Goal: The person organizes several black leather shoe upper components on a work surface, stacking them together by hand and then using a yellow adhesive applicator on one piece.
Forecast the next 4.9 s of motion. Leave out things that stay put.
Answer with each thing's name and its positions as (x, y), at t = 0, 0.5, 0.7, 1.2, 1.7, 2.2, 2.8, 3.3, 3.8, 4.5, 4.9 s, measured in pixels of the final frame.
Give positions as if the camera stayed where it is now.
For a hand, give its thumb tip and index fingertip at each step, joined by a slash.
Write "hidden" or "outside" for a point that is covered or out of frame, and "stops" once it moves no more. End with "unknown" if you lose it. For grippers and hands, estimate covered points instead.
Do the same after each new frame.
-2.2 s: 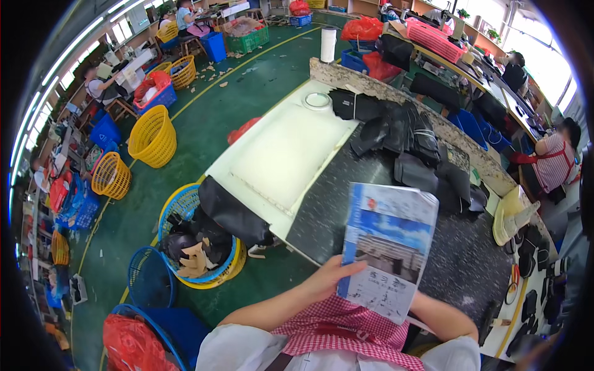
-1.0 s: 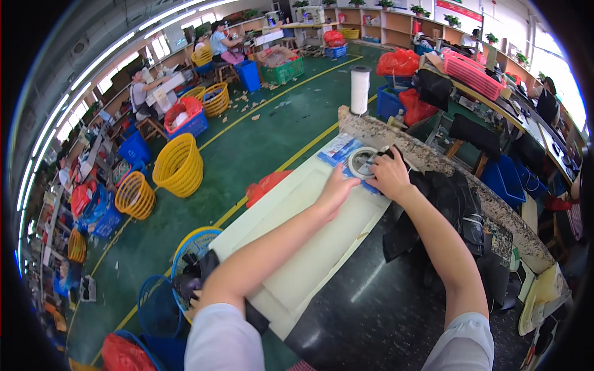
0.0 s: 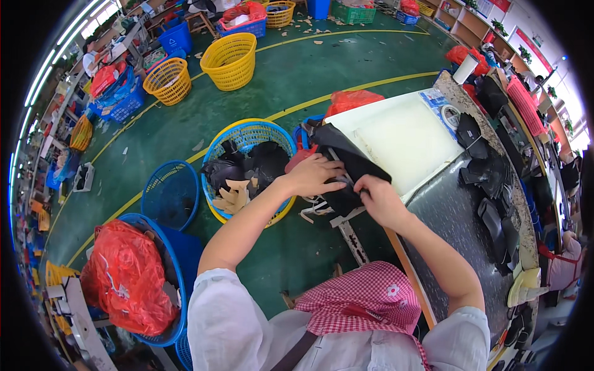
black leather flap: (351, 165) (350, 160) (340, 172) stops
tied bundle of black leather pieces: (497, 232) (497, 232) (497, 232) (497, 232) (497, 232) (492, 216) (393, 291) (323, 272) (173, 187) hidden hidden
left hand: (337, 188)/(341, 175) (326, 195)/(329, 176) (308, 224)/(315, 210) (303, 289)/(305, 283) (336, 270)/(340, 264) (416, 309)/(414, 303) (374, 279)/(381, 233) (314, 258)/(316, 250) (174, 194)/(174, 203) (430, 195)/(446, 172) (454, 190)/(467, 165)
right hand: (363, 193)/(358, 188) (328, 185)/(327, 175) (342, 314)/(341, 303) outside (378, 367)/(373, 368) (500, 246)/(505, 230) (408, 279)/(369, 283) (339, 272)/(324, 255) (380, 258)/(369, 244) (492, 196)/(503, 190) (497, 184)/(507, 182)

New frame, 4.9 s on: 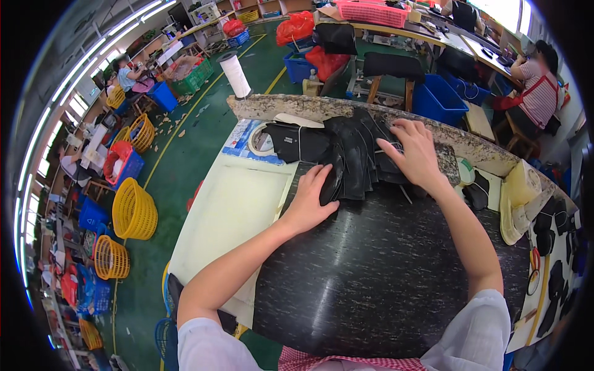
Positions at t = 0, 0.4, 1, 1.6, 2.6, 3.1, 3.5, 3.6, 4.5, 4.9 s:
stack of glossy black leather pieces: (353, 160) (344, 157) (393, 222) (435, 260) (426, 255) stops
second stack of glossy black leather pieces: hidden hidden (351, 158) (351, 158) (412, 269) (434, 288) (427, 293) (424, 294) (429, 291) (433, 299)
left hand: (335, 203)/(328, 164) (353, 196)/(327, 155) (361, 236)/(370, 207) (431, 263)/(444, 226) (378, 275)/(381, 246) (419, 274)/(425, 251) (421, 274)/(428, 256) (420, 274)/(428, 258) (363, 249)/(367, 229) (283, 147)/(310, 113)
right hand: (380, 146)/(395, 125) (338, 150)/(357, 132) (362, 313)/(357, 282) (419, 313)/(417, 295) (445, 319)/(457, 296) (493, 317)/(505, 294) (471, 290)/(477, 261) (467, 285)/(473, 258) (442, 300)/(446, 283) (453, 285)/(455, 263)

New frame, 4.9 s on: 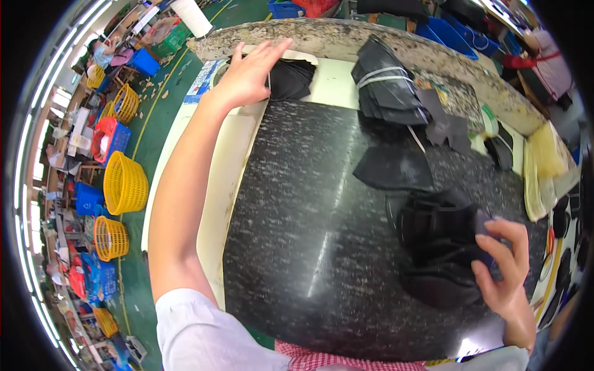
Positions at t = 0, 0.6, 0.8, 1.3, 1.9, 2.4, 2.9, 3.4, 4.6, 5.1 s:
bundle of matte black lining pieces: (283, 79) (269, 134) (286, 198) (287, 195) (365, 295) (310, 265) (310, 239) (306, 254) (325, 234) (327, 232)
white rubber band: (270, 82) (289, 150) (290, 205) (297, 185) hidden hidden (536, 246) stops
thin stack of matte black lining pieces: hidden hidden hidden hidden hidden hidden hidden hidden (343, 367) (537, 273)
left hand: (260, 83)/(289, 38) (273, 150)/(274, 105) (292, 218)/(306, 179) (302, 220)/(319, 165) (342, 311)/(383, 253) (303, 270)/(312, 262) (274, 235)/(278, 196) (285, 233)/(293, 181) (305, 241)/(309, 200) (302, 256)/(321, 242)
right hand: (474, 266)/(481, 240) (425, 64)/(421, 72) (417, 43)/(419, 56) (327, 184)/(324, 167) (499, 231)/(504, 227) (495, 283)/(502, 275) (330, 282)/(320, 262) (337, 245)/(313, 224) (395, 318)/(391, 304) (537, 267)/(532, 259)

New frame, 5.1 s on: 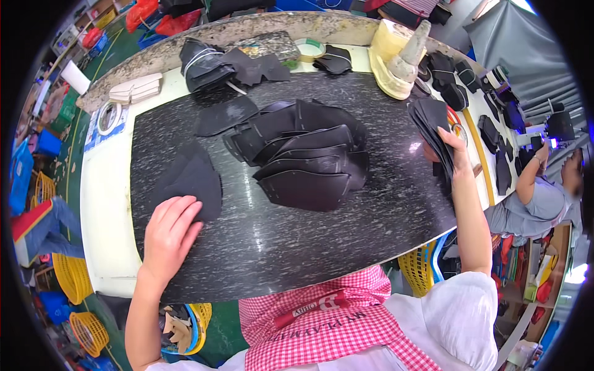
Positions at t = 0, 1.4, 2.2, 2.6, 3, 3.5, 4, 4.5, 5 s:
thin stack of matte black lining pieces: (432, 130) (383, 187) (404, 161) stops
matte black lining piece: hidden (250, 240) (255, 240) (282, 259) (282, 260) (276, 264) (282, 278) (278, 268) hidden
glossy black leather piece: hidden hidden (319, 182) (340, 219) (370, 180) (346, 238) (356, 250) (282, 259) (283, 260)
left hand: (193, 227)/(196, 205) (368, 220)/(366, 184) (249, 274)/(236, 220) (269, 282)/(268, 247) (269, 287)/(269, 284) (256, 290)/(258, 282) (261, 284)/(255, 264) (253, 268)/(247, 244) (259, 271)/(257, 249)
right hand: (436, 130)/(426, 128) (403, 169)/(393, 156) (338, 188)/(349, 172) (355, 225)/(354, 205) (378, 200)/(380, 181) (363, 245)/(357, 244) (373, 255)/(379, 251) (307, 249)/(293, 227) (305, 248)/(307, 231)

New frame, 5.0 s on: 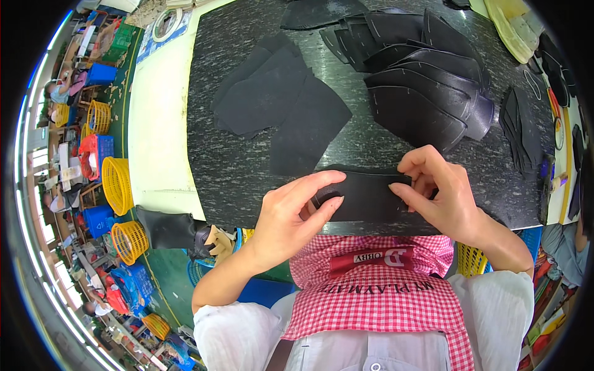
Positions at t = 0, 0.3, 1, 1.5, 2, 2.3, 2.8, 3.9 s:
glossy black leather piece: (362, 195) (362, 194) (354, 165) (354, 165) (354, 165) (354, 165) (354, 165) hidden
glossy black leather piece: hidden hidden (415, 114) (381, 196) (360, 205) (365, 204) (354, 201) hidden
glossy black leather piece: hidden hidden hidden hidden hidden hidden (403, 111) (361, 194)
left hand: (335, 203)/(340, 176) (337, 199)/(338, 171) (283, 160)/(287, 143) (336, 224)/(338, 178) (338, 204)/(346, 179) (343, 207)/(352, 182) (259, 107)/(248, 81) (331, 207)/(319, 146)
right hand: (396, 190)/(405, 169) (390, 216)/(379, 199) (441, 138)/(453, 118) (420, 200)/(420, 178) (395, 200)/(395, 181) (396, 198)/(402, 182) (432, 130)/(430, 96) (390, 191)/(389, 167)

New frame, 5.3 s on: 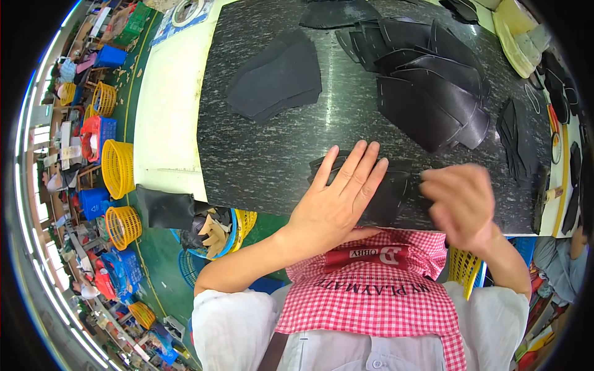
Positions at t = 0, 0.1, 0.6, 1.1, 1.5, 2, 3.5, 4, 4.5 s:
glossy black leather piece: (362, 172) (364, 173) (178, 118) (168, 134) stops
glossy black leather piece: (382, 195) (380, 199) (178, 118) (168, 134) stops
glossy black leather piece: hidden hidden (421, 106) (319, 58) (357, 76) (347, 169) (343, 176) hidden hidden
glossy black leather piece: hidden hidden hidden hidden hidden hidden (442, 113) (430, 117) (353, 175)
left hand: (374, 234)/(383, 163) (370, 229)/(379, 170) (203, 125)/(179, 98) (241, 80)/(244, 75) (314, 189)/(306, 132) (329, 176)/(340, 153) (277, 113)/(272, 85) (320, 183)/(322, 155) (324, 177)/(327, 144)
right hand: (417, 217)/(419, 189) (410, 215)/(409, 192) (441, 141)/(435, 102) (350, 77)/(340, 76) (389, 113)/(375, 114) (385, 155)/(383, 139) (380, 211)/(365, 190) (449, 116)/(451, 86) (384, 172)/(380, 148)

